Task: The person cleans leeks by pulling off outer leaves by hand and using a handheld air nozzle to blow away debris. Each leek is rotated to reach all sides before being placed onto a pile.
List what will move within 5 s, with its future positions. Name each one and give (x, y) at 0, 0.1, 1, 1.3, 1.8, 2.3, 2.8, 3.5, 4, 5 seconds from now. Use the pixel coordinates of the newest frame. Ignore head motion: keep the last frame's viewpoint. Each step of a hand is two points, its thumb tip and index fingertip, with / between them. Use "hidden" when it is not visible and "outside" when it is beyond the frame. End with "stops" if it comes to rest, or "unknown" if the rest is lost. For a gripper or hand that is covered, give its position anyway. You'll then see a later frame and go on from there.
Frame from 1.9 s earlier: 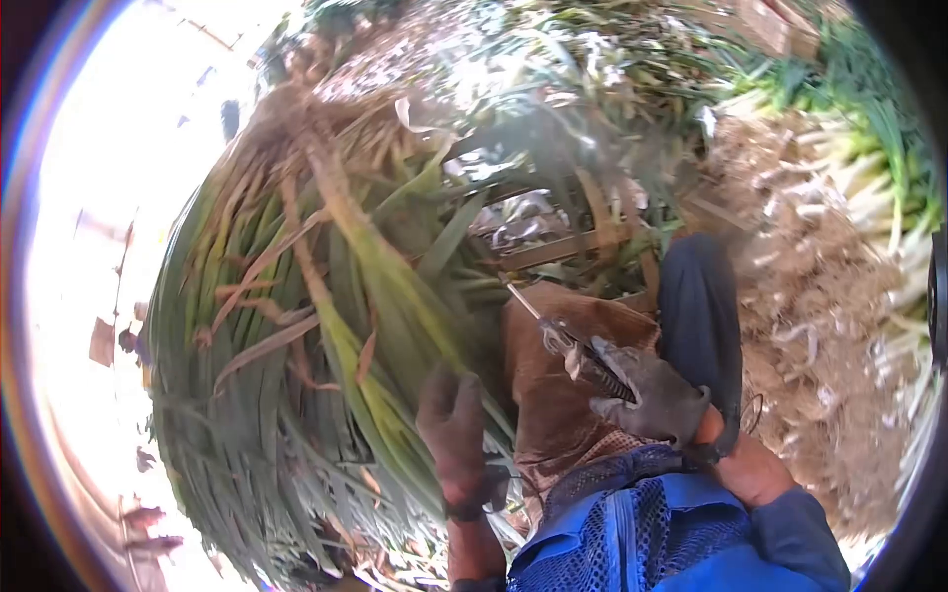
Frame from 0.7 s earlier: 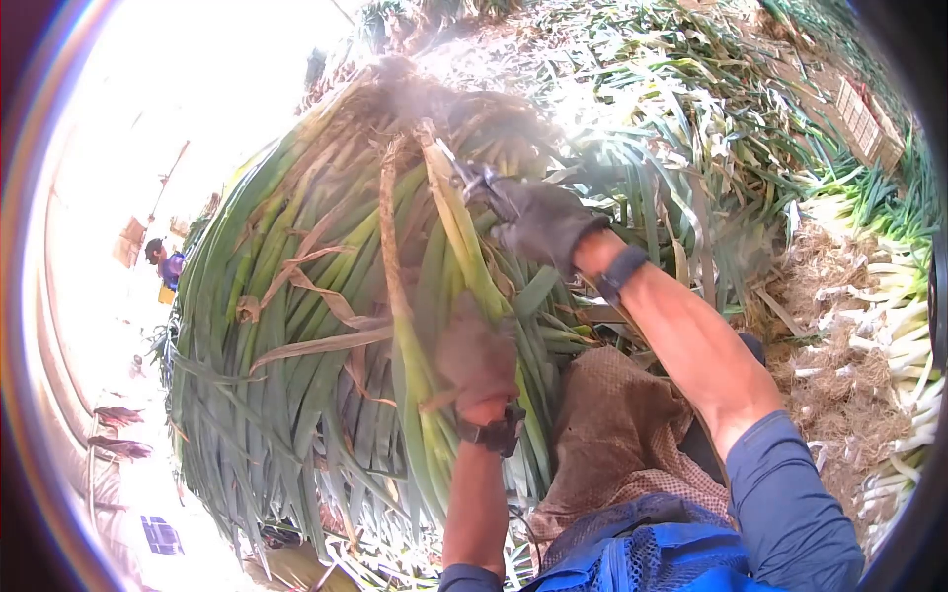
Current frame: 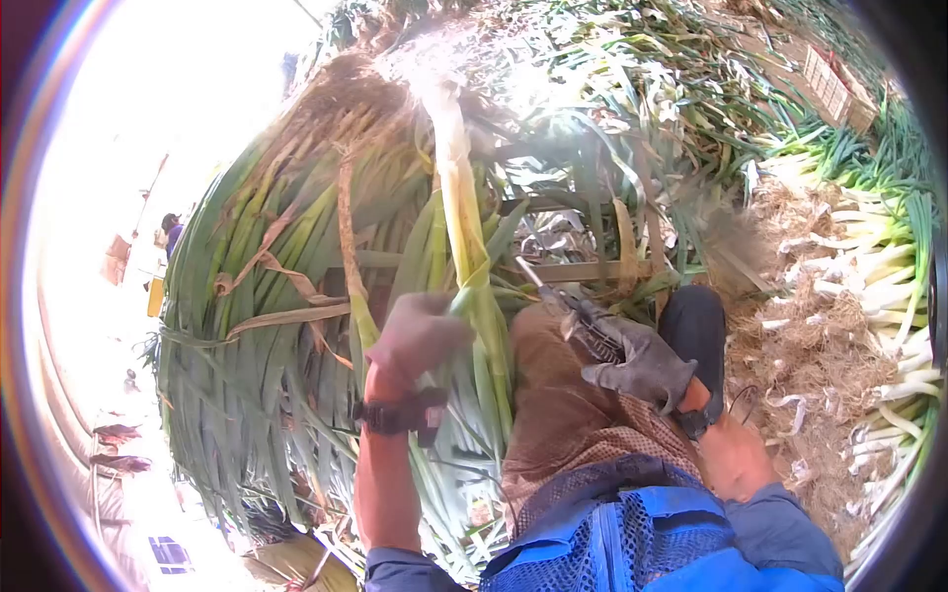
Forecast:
handheld air nozzle: (578, 318) (602, 322) (597, 321) (595, 314) (577, 234) (619, 332) (625, 332) (608, 345) (613, 279) (649, 307)
long thick leek: (474, 281) (503, 279) (531, 294) (531, 293) (532, 268) (565, 290) (556, 306) (546, 297) (564, 316) (611, 388)
left hand: (464, 331)/(467, 318) (493, 317)/(491, 308) (491, 196)/(519, 204) (543, 264)/(524, 249) (537, 300)/(516, 274) (583, 318)/(552, 310) (539, 271)/(543, 282) (556, 318)/(536, 295) (565, 339)/(553, 335) (600, 411)/(591, 403)
right hand: (588, 375)/(578, 322) (606, 380)/(601, 329) (593, 359)/(602, 312) (593, 354)/(597, 303) (561, 257)/(568, 225) (627, 375)/(622, 322) (632, 383)/(629, 332) (624, 391)/(618, 350) (610, 312)/(618, 268) (650, 342)/(652, 294)

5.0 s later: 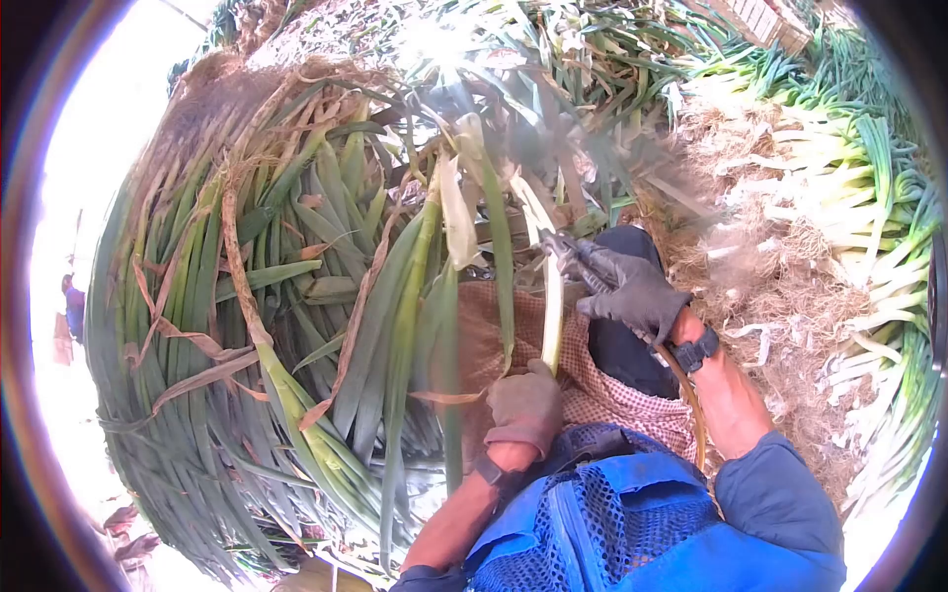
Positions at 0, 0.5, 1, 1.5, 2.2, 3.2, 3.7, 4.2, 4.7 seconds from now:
handheld air nozzle: (575, 262) (505, 281) (459, 219) (441, 158) (522, 274) (571, 308) (563, 310) (563, 311) (541, 331)
long thick leek: (550, 355) (533, 350) (521, 337) stops
slender curved leek: (412, 289) (412, 289) (410, 248) (413, 232) (430, 259) (528, 295) (504, 298) stops
leek with long tan stem: (279, 377) (279, 377) (279, 377) (279, 377) (279, 377) (279, 377) (279, 377) (289, 386) (297, 393)
bunch of loose leek leaves: hidden hidden hidden hidden (468, 261) (442, 269) (446, 230) (504, 85) (507, 92)
left hand: (542, 385)/(530, 377) (532, 370)/(526, 360) (431, 277)/(411, 255) (421, 262)/(407, 246) (444, 276)/(425, 273) (542, 328)/(511, 307) (452, 272)/(436, 265) (341, 82)/(335, 82) (317, 404)/(283, 389)
right hand: (583, 302)/(576, 244) (520, 328)/(506, 262) (458, 250)/(461, 220) (434, 184)/(443, 169) (533, 328)/(515, 260) (580, 358)/(572, 294) (577, 359)/(567, 303) (578, 366)/(566, 308) (564, 389)/(548, 327)

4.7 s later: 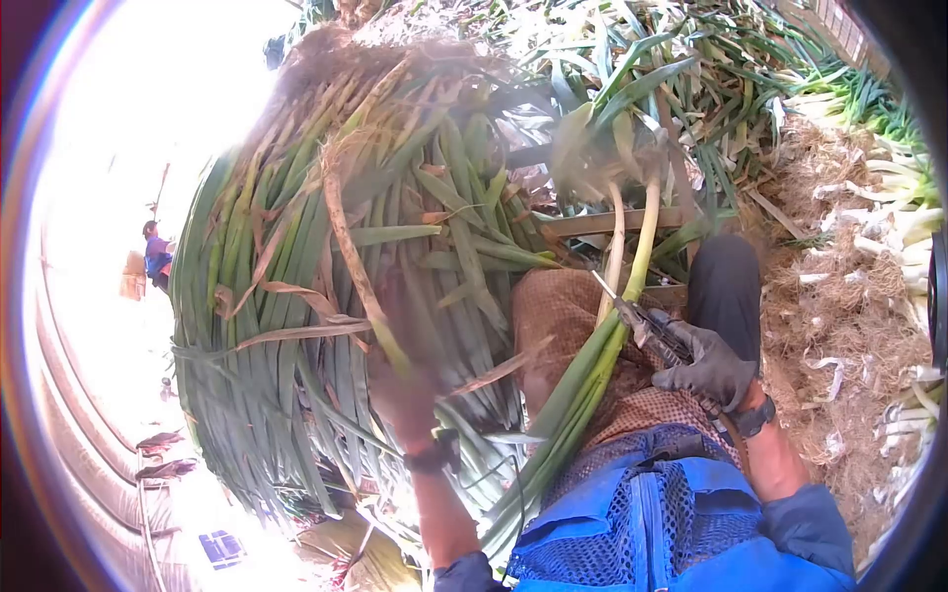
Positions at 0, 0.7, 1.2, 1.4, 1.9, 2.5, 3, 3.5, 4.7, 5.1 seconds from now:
handheld air nozzle: (644, 326) (606, 303) (576, 229) (571, 194) (572, 189) (616, 262) (624, 257) (603, 275) (476, 160) (476, 149)
leek with long tan stem: (393, 352) (531, 249) (529, 248) (530, 245) (536, 240) (559, 256) (601, 288) (535, 280) stops
straight leek: hidden (334, 156) (334, 156) (334, 156) (334, 156) (334, 156) (334, 156) (314, 209) (427, 233) (436, 225)
left hand: (411, 365)/(379, 346) (532, 261)/(518, 247) (541, 264)/(518, 249) (542, 264)/(520, 251) (547, 264)/(528, 251) (564, 283)/(541, 277) (611, 322)/(588, 310) (310, 288)/(277, 281) (442, 265)/(419, 255) (449, 252)/(422, 251)
right hand: (657, 385)/(650, 324) (617, 356)/(610, 302) (570, 258)/(578, 233) (566, 218)/(570, 199) (574, 218)/(570, 183) (614, 295)/(613, 248) (627, 298)/(622, 241) (608, 323)/(607, 273) (467, 196)/(473, 151) (468, 175)/(479, 148)

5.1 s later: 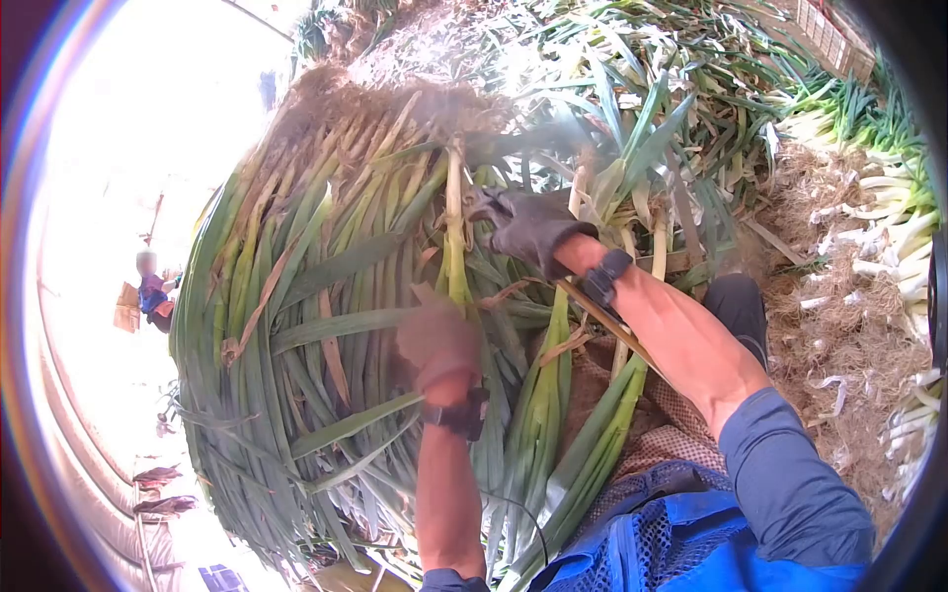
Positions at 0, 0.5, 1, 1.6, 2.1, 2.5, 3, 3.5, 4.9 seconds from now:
handheld air nozzle: (492, 207) (573, 333) (605, 322) (572, 278) (561, 308) (561, 328) (564, 314) (544, 344) (549, 290)
straight leek: (456, 289) (493, 295) (536, 295) (586, 328) (575, 346) stops
left hand: (467, 312)/(438, 310) (505, 324)/(471, 319) (539, 307)/(514, 300) (594, 359)/(580, 350) (339, 422)/(299, 414) (425, 468)/(387, 464) (455, 505)/(421, 496) (367, 302)/(315, 302) (477, 304)/(437, 305)
right hand: (485, 236)/(493, 204) (576, 375)/(570, 305) (609, 372)/(604, 304) (575, 309)/(567, 264) (567, 349)/(556, 291) (571, 377)/(559, 312) (584, 370)/(560, 314) (563, 403)/(535, 341) (549, 340)/(538, 286)

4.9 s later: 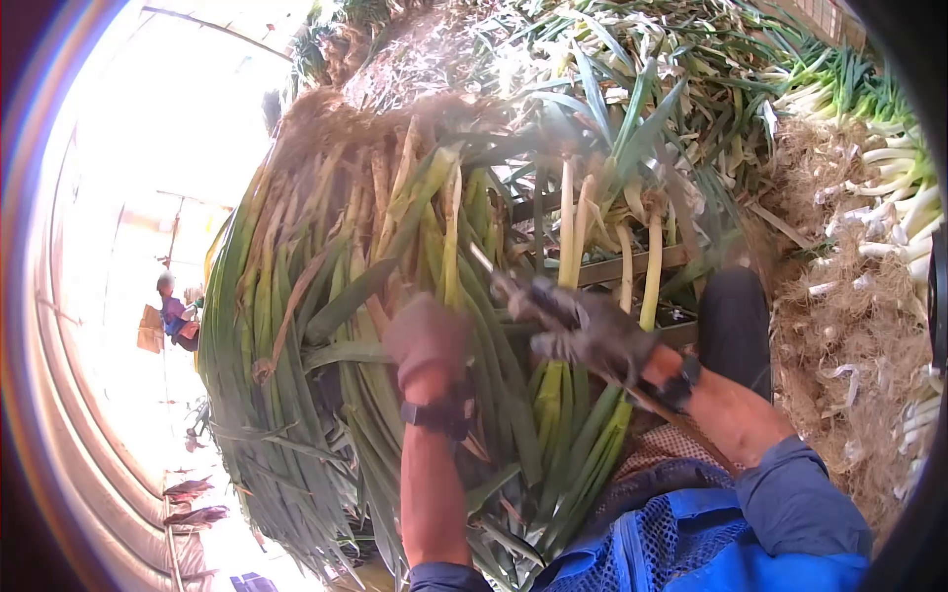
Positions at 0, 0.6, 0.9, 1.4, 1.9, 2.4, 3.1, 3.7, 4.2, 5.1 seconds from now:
handheld air nozzle: (530, 300) (537, 298) (526, 237) (563, 305) (511, 298) (459, 220) (473, 206) (516, 226) (577, 322) (562, 265)
thin leek: (450, 289) (471, 282) (477, 282) (562, 324) (542, 313) stops
thick leek: hidden hidden hidden (450, 256) (450, 256) (435, 247) (451, 246) (499, 296) (487, 284) (568, 293)
left hand: (468, 316)/(433, 318) (478, 297)/(449, 287) (485, 300)/(454, 292) (564, 338)/(538, 336) (401, 262)/(383, 247) (469, 279)/(445, 264) (470, 272)/(448, 266) (517, 331)/(492, 320) (498, 293)/(490, 270) (562, 303)/(546, 305)
right hand: (531, 349)/(521, 297) (540, 339)/(532, 288) (517, 273)/(519, 238) (575, 350)/(561, 296) (524, 344)/(507, 274) (469, 258)/(471, 206) (483, 239)/(479, 202) (523, 263)/(527, 223) (604, 376)/(582, 321) (581, 304)/(570, 246)

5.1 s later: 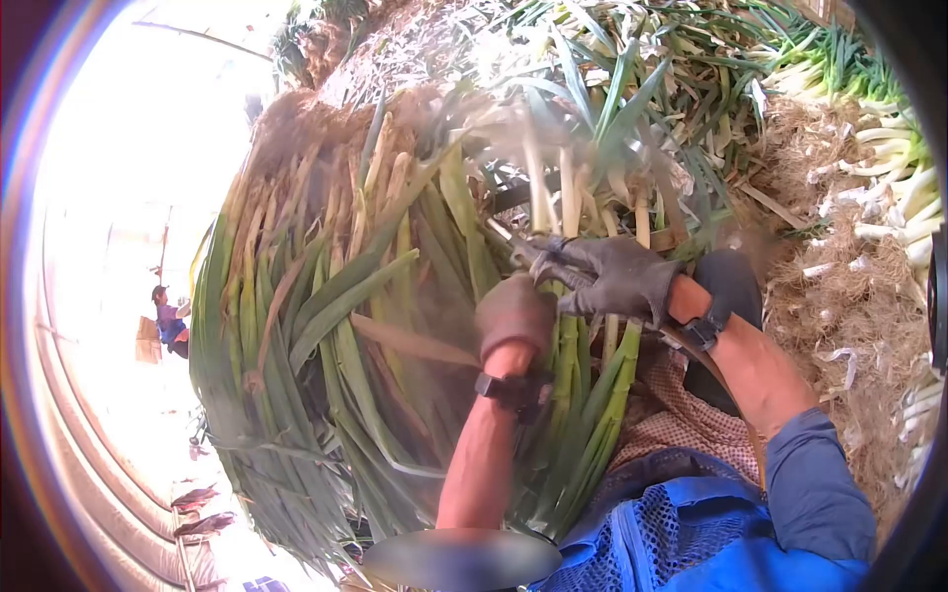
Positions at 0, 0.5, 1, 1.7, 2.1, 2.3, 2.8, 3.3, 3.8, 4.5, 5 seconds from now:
handheld air nozzle: (541, 258) (553, 293) (539, 347) (581, 323) (559, 325) (578, 326) (558, 336) (530, 344) (549, 344) (522, 355) (469, 208)
thick leek: (545, 289) (543, 353) stops
leafy leek: hidden hidden hidden hidden hidden hidden (336, 320) (428, 347) (432, 337) (445, 331) (448, 322)
loose leek leaf with pale base: (370, 252) (370, 252) (370, 252) (341, 259) (256, 185) (348, 186) hidden hidden hidden hidden hidden
left hand: (544, 295)/(528, 297) (349, 327)/(312, 316) (429, 382)/(422, 366) (334, 284)/(329, 283) (232, 142)/(232, 122) (339, 303)/(308, 294) (351, 358)/(326, 352) (457, 389)/(430, 396) (441, 375)/(424, 365) (461, 357)/(432, 341) (470, 351)/(435, 335)
right hand: (561, 298)/(548, 237) (575, 350)/(549, 296) (564, 411)/(540, 342) (599, 385)/(575, 322) (583, 390)/(558, 328) (599, 385)/(573, 324) (580, 397)/(552, 328) (551, 399)/(528, 341) (572, 404)/(549, 331) (544, 401)/(530, 333) (463, 239)/(474, 209)

